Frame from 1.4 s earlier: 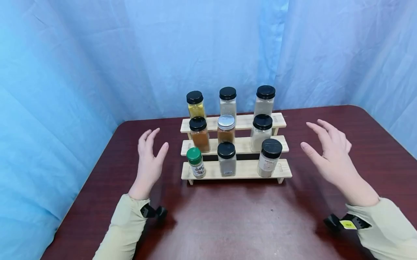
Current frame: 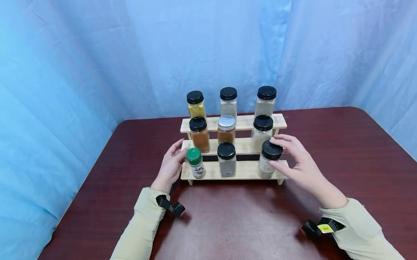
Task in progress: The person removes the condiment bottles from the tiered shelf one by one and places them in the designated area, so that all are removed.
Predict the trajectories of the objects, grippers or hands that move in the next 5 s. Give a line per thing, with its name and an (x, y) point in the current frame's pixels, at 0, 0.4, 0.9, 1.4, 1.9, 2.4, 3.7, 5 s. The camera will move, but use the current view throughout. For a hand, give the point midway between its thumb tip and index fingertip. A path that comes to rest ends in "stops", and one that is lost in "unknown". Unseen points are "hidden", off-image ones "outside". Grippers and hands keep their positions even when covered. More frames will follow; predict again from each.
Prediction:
round labeled spice jar with black lid: (270, 160) (270, 160) (269, 160) (270, 160) (278, 158) (299, 151) (300, 132) (295, 126)
right hand: (273, 152) (270, 154) (271, 154) (271, 156) (279, 152) (303, 145) (303, 126) (299, 118)

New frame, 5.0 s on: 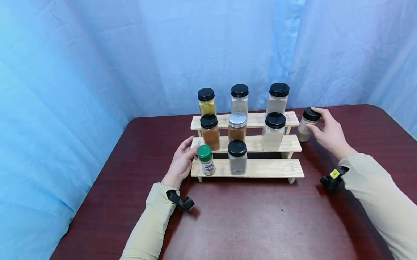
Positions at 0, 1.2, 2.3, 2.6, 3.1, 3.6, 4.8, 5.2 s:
right hand: (312, 116) (320, 111) (318, 127) (308, 134) (283, 145) (262, 149) (242, 159) (239, 159)

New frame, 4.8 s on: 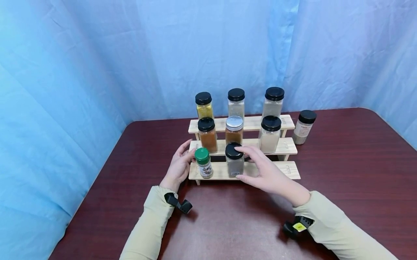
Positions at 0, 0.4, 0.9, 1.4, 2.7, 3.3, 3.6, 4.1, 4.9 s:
square jar of gray spice with black lid: (235, 160) (235, 160) (235, 160) (235, 159) (257, 160) (289, 160) (301, 162) (312, 156) (326, 144)
right hand: (239, 161) (236, 161) (234, 159) (234, 158) (258, 160) (290, 162) (303, 161) (314, 151) (328, 140)

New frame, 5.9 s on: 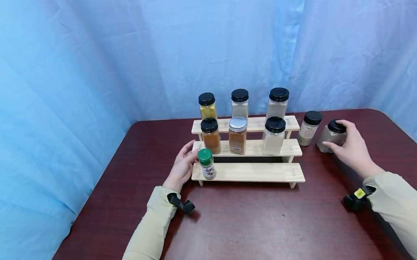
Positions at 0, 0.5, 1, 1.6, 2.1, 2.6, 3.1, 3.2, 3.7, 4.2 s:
right hand: (334, 132) (333, 129) (332, 126) (332, 126) (335, 124) (341, 124) (328, 132) (324, 134) (286, 146) (247, 154)

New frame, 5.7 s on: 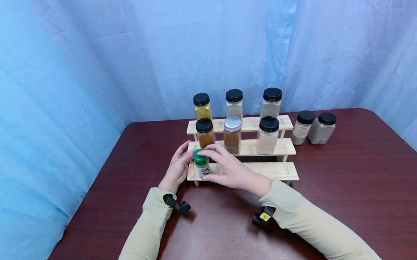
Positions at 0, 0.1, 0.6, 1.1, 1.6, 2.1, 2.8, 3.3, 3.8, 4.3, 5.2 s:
small spice bottle with green lid: (202, 164) (202, 164) (202, 164) (201, 165) (201, 164) (206, 163) (221, 163) (239, 161) (263, 161) (289, 158) (334, 148)
right hand: (204, 165) (203, 165) (203, 166) (202, 163) (201, 162) (206, 161) (222, 162) (242, 159) (265, 160) (293, 154) (339, 141)

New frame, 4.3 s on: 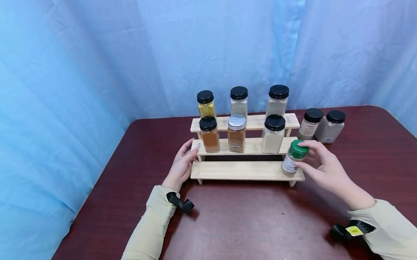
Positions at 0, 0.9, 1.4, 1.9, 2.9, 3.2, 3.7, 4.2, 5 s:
small spice bottle with green lid: (295, 157) (343, 148) (352, 144) (357, 141) (355, 131) (353, 129) stops
right hand: (299, 154) (348, 141) (357, 135) (363, 134) (362, 125) (360, 123) (358, 122) (360, 122) (362, 127)

